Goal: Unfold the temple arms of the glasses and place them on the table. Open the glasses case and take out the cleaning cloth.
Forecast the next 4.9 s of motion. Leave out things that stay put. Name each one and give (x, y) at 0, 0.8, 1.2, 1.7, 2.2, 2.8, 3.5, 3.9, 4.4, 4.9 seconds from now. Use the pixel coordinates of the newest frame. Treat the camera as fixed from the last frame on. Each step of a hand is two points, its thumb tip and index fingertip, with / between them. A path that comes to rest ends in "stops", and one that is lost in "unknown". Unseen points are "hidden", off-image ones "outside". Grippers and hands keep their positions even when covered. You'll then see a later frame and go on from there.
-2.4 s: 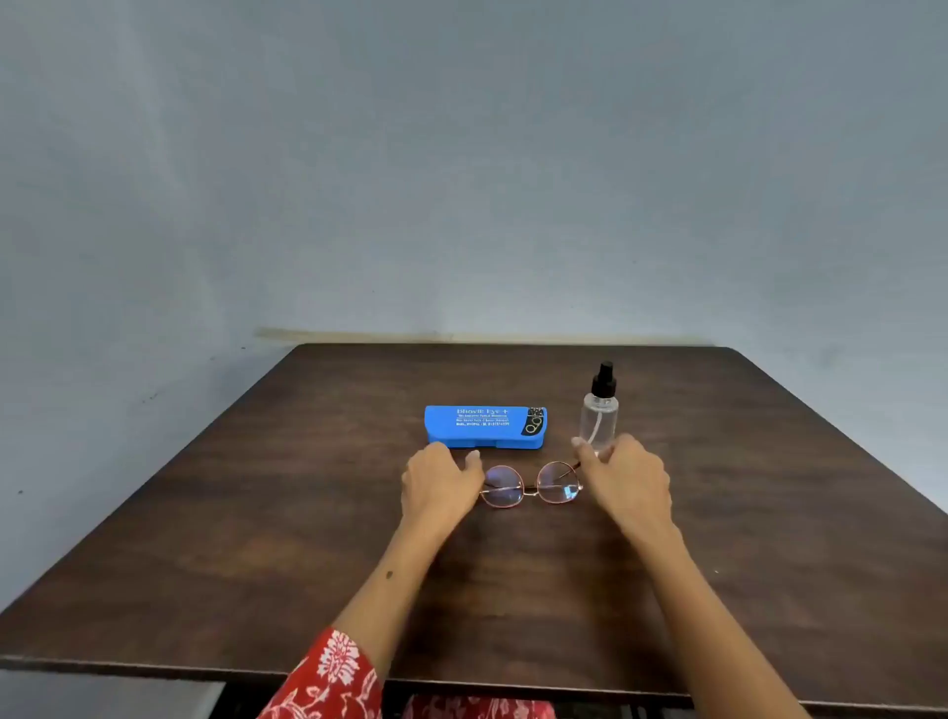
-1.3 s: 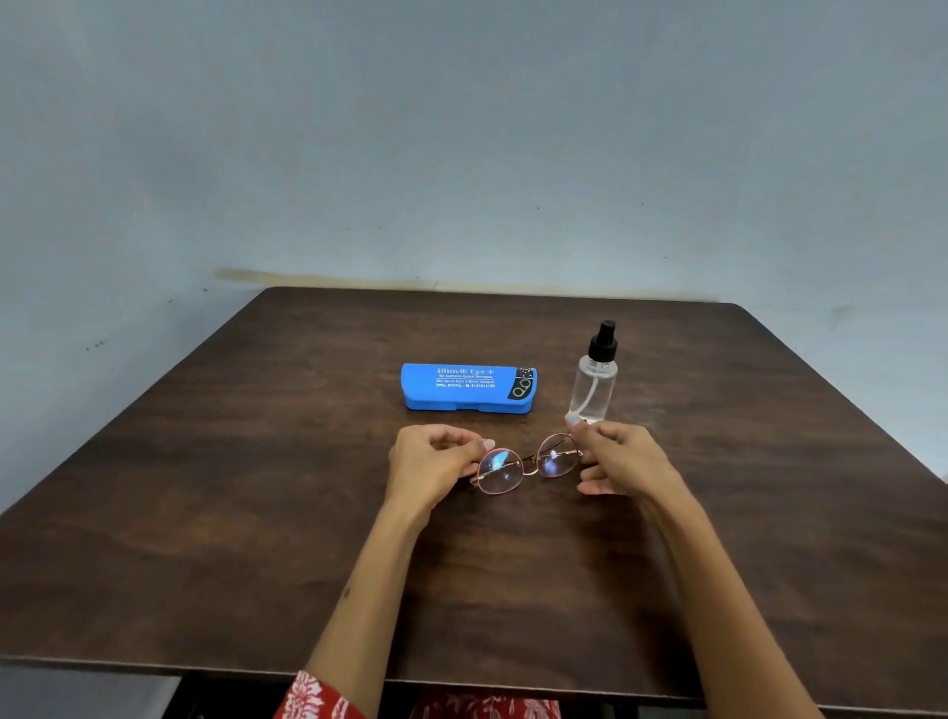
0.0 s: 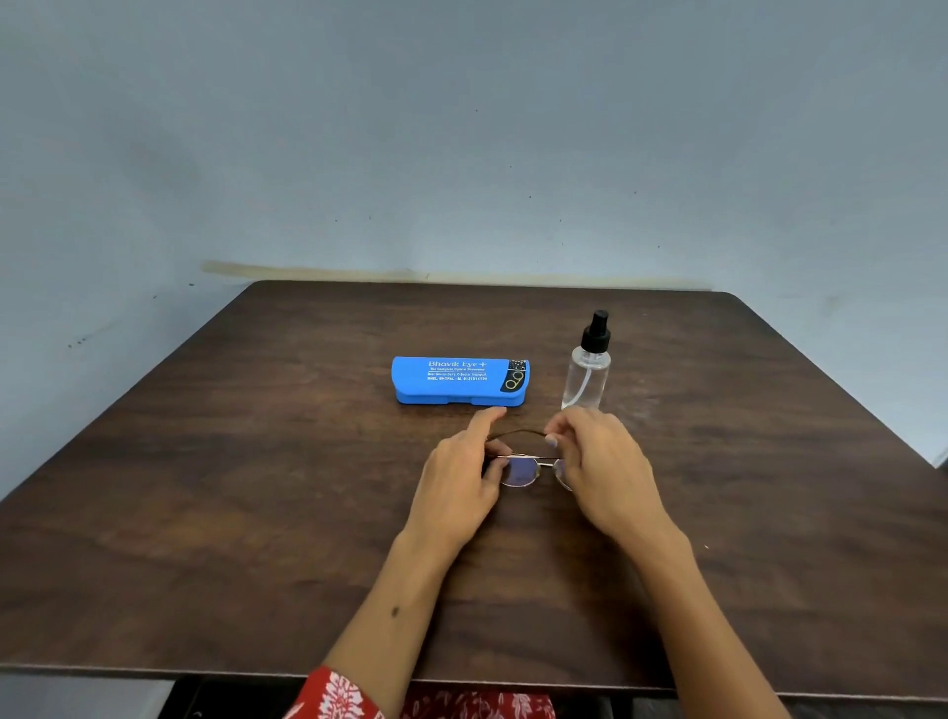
blue glasses case: (461, 381) (461, 381) (461, 381) (461, 381) (461, 381) (429, 387) (415, 385) (407, 377) (395, 373) (394, 373)
left hand: (503, 457)/(505, 401) (506, 447)/(512, 430) (494, 442)/(493, 442) (437, 448)/(442, 391) (421, 417)/(388, 360) (412, 410)/(367, 350) (402, 419)/(360, 350) (399, 419)/(351, 336) (377, 410)/(328, 338) (376, 409)/(328, 340)
right hand: (557, 432)/(549, 431) (643, 411)/(637, 416) (644, 414)/(638, 419) (724, 387)/(729, 331) (410, 384)/(408, 331) (428, 392)/(438, 352) (401, 395)/(409, 369) (418, 333)/(419, 342) (444, 362)/(450, 346) (439, 377)/(445, 357)

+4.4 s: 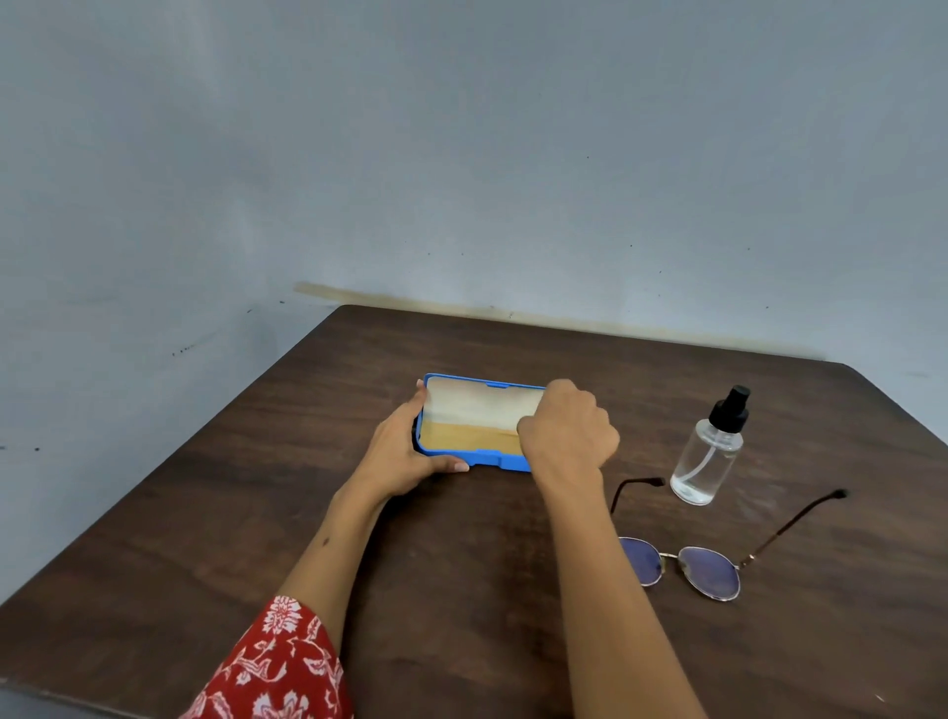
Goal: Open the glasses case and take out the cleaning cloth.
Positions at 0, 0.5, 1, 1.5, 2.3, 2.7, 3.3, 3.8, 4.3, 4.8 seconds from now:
yellow cleaning cloth: (481, 439) (477, 437) (475, 439) (476, 431) (584, 548) outside (617, 705) (605, 657) (576, 623) (577, 632)
left hand: (469, 461)/(422, 378) (468, 460)/(422, 379) (462, 458)/(425, 384) (461, 454)/(424, 383) (569, 530)/(567, 497) (639, 667)/(652, 638) (591, 609)/(607, 591) (581, 601)/(587, 572) (562, 621)/(558, 578) (537, 600)/(560, 589)
right hand: (548, 420)/(553, 402) (536, 433)/(542, 411) (536, 435)/(537, 420) (517, 407)/(523, 397) (558, 383)/(557, 396) (573, 463)/(602, 446) (617, 634)/(598, 625) (605, 574)/(578, 574) (582, 618)/(599, 566) (586, 605)/(578, 621)

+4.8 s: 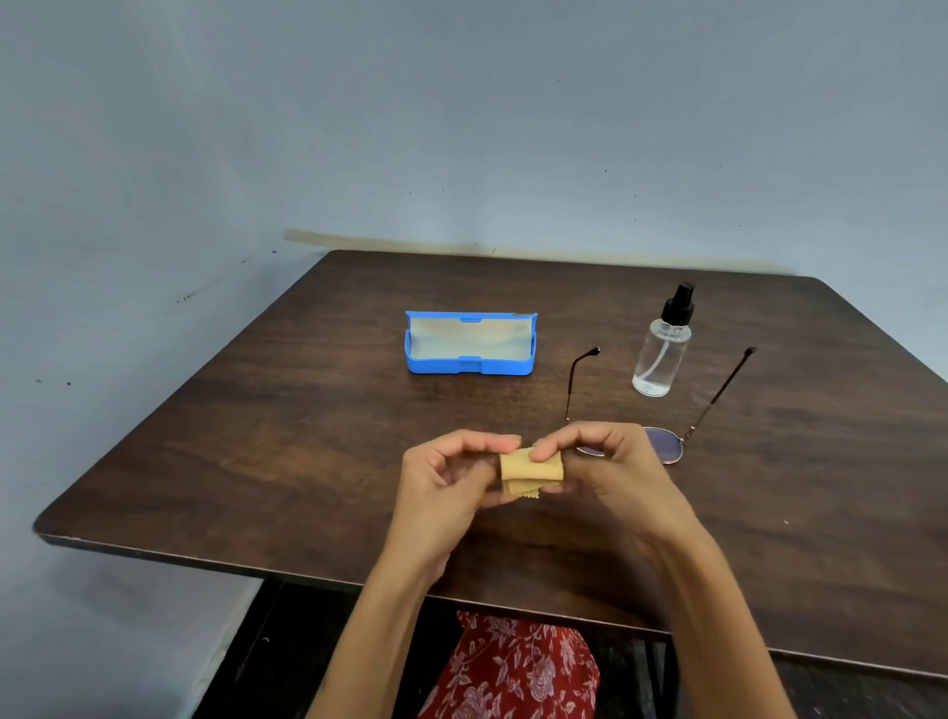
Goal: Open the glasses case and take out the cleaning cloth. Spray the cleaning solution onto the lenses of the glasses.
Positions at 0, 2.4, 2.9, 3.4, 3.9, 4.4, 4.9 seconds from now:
metal-framed eyeglasses: (647, 437) (647, 437) (647, 437) (614, 434) (600, 425) (547, 356) (539, 351)
yellow cleaning cloth: (530, 470) (518, 486) stops
clear spray bottle with black nozzle: (664, 344) hidden (733, 448) (682, 440) (673, 420) (576, 362) (566, 375)

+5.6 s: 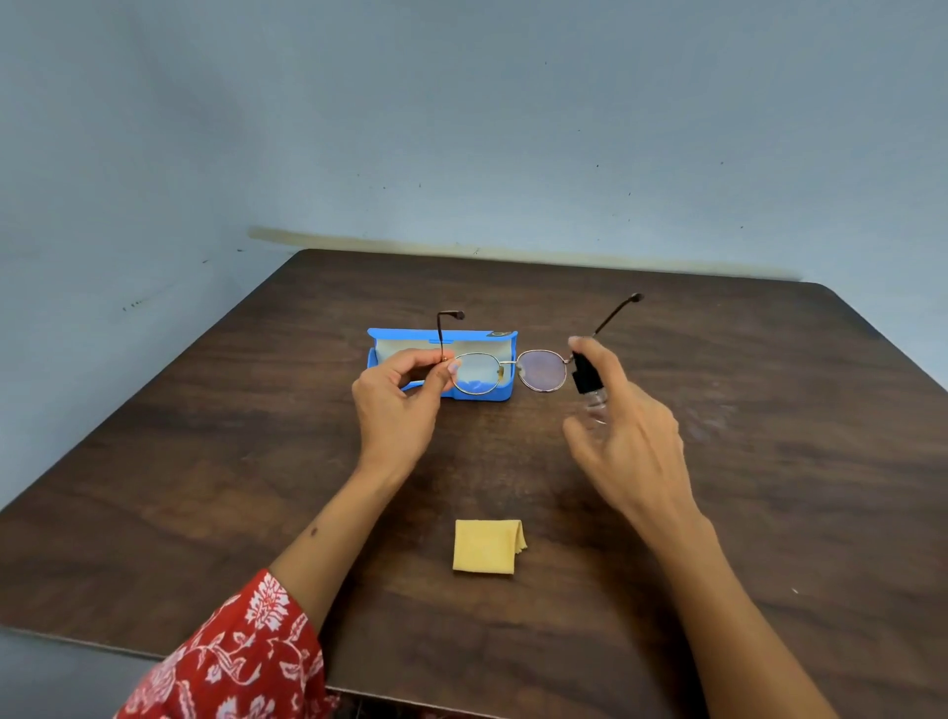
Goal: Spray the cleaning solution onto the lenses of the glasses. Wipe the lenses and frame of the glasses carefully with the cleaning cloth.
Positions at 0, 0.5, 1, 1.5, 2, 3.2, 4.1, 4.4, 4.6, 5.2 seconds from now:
metal-framed eyeglasses: (510, 363) (506, 362) (507, 366) (512, 373) (522, 386) (524, 378) stops
yellow cleaning cloth: (487, 546) (487, 546) (487, 546) (483, 543) (545, 382) (486, 400) (493, 390) (493, 391) (478, 407) (489, 394)
clear spray bottle with black nozzle: (598, 408) (667, 353) (669, 367) stops
left hand: (453, 362)/(449, 347) (450, 365)/(443, 342) (451, 366)/(448, 346) (458, 370)/(455, 357) (472, 386)/(474, 377) (468, 381)/(467, 377) (465, 381)/(464, 382) stops
right hand: (575, 420)/(566, 338) (636, 342)/(678, 318) (636, 381)/(723, 342) (462, 547)/(499, 498) (541, 384)/(528, 366) (504, 423)/(492, 401) stops

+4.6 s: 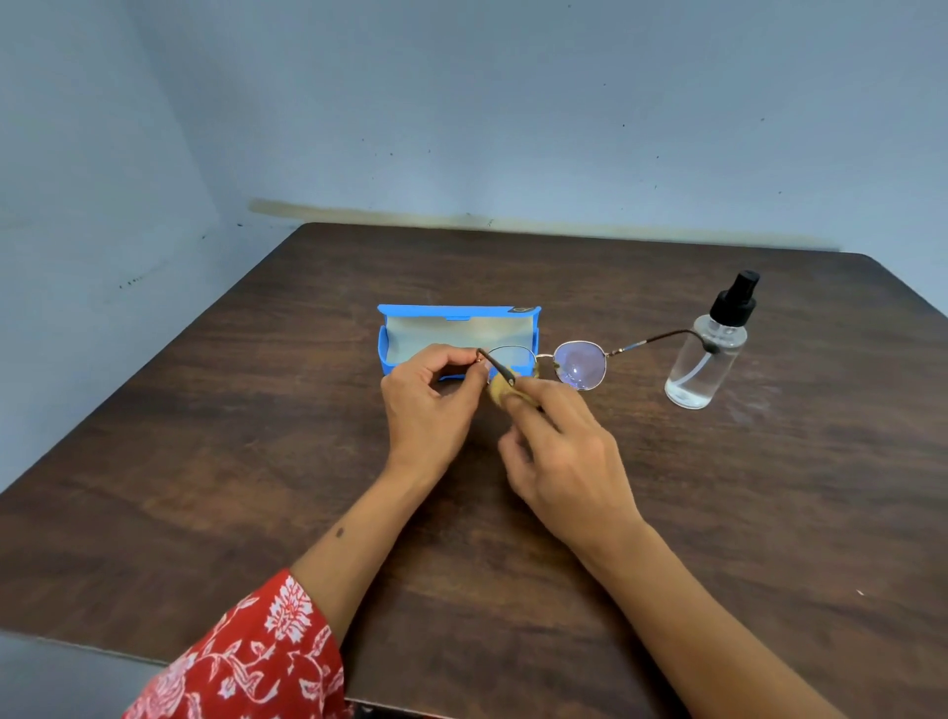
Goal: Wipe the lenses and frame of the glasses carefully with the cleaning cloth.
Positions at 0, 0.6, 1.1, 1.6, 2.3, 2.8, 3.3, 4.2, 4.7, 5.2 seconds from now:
right hand: (524, 415)/(511, 382) (529, 411)/(519, 380) (517, 422)/(500, 389) (520, 418)/(505, 388) (522, 414)/(511, 386) (513, 421)/(497, 394) (517, 421)/(502, 395) (511, 423)/(495, 401) (527, 410)/(513, 385) (526, 410)/(516, 385)

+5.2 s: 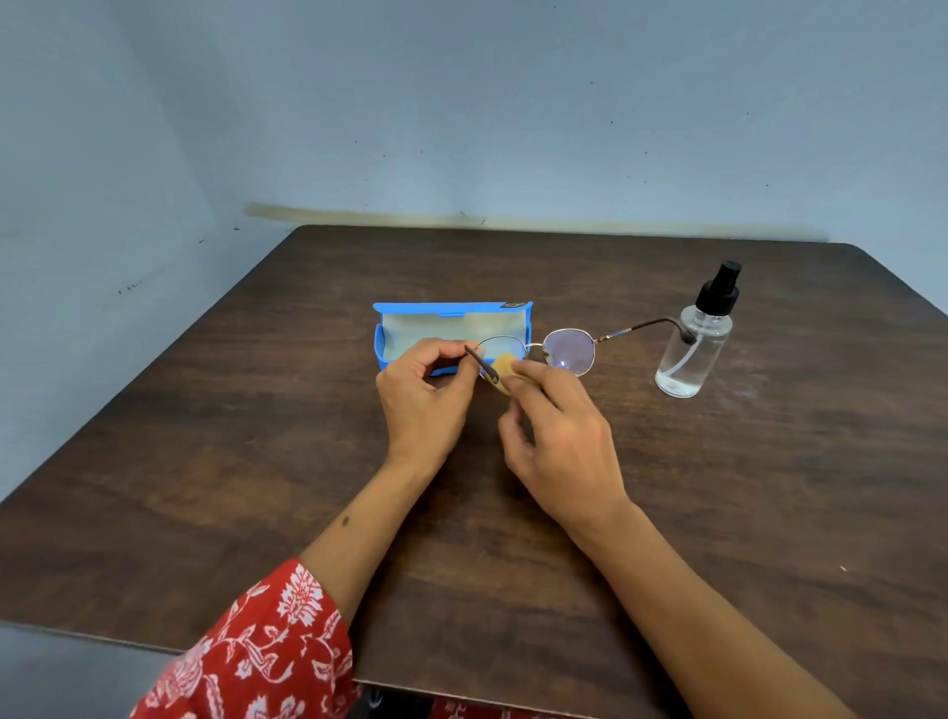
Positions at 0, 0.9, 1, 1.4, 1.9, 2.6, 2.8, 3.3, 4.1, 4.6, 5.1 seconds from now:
metal-framed eyeglasses: (535, 345) (538, 353) (537, 352) (550, 355) (541, 359) (547, 360) (556, 357) (572, 356) (557, 357) (541, 359) (557, 351)
yellow cleaning cloth: (502, 369) (498, 374) (491, 378) (507, 357) (494, 376) (502, 371) (504, 361) (515, 343) (511, 354) (496, 378) (509, 350)
right hand: (517, 401)/(508, 378) (514, 407)/(503, 378) (508, 409)/(495, 383) (528, 391)/(514, 365) (519, 405)/(500, 374) (519, 393)/(504, 367) (524, 383)/(509, 362) (534, 381)/(523, 353) (527, 389)/(513, 365) (510, 410)/(496, 388) (530, 387)/(518, 357)

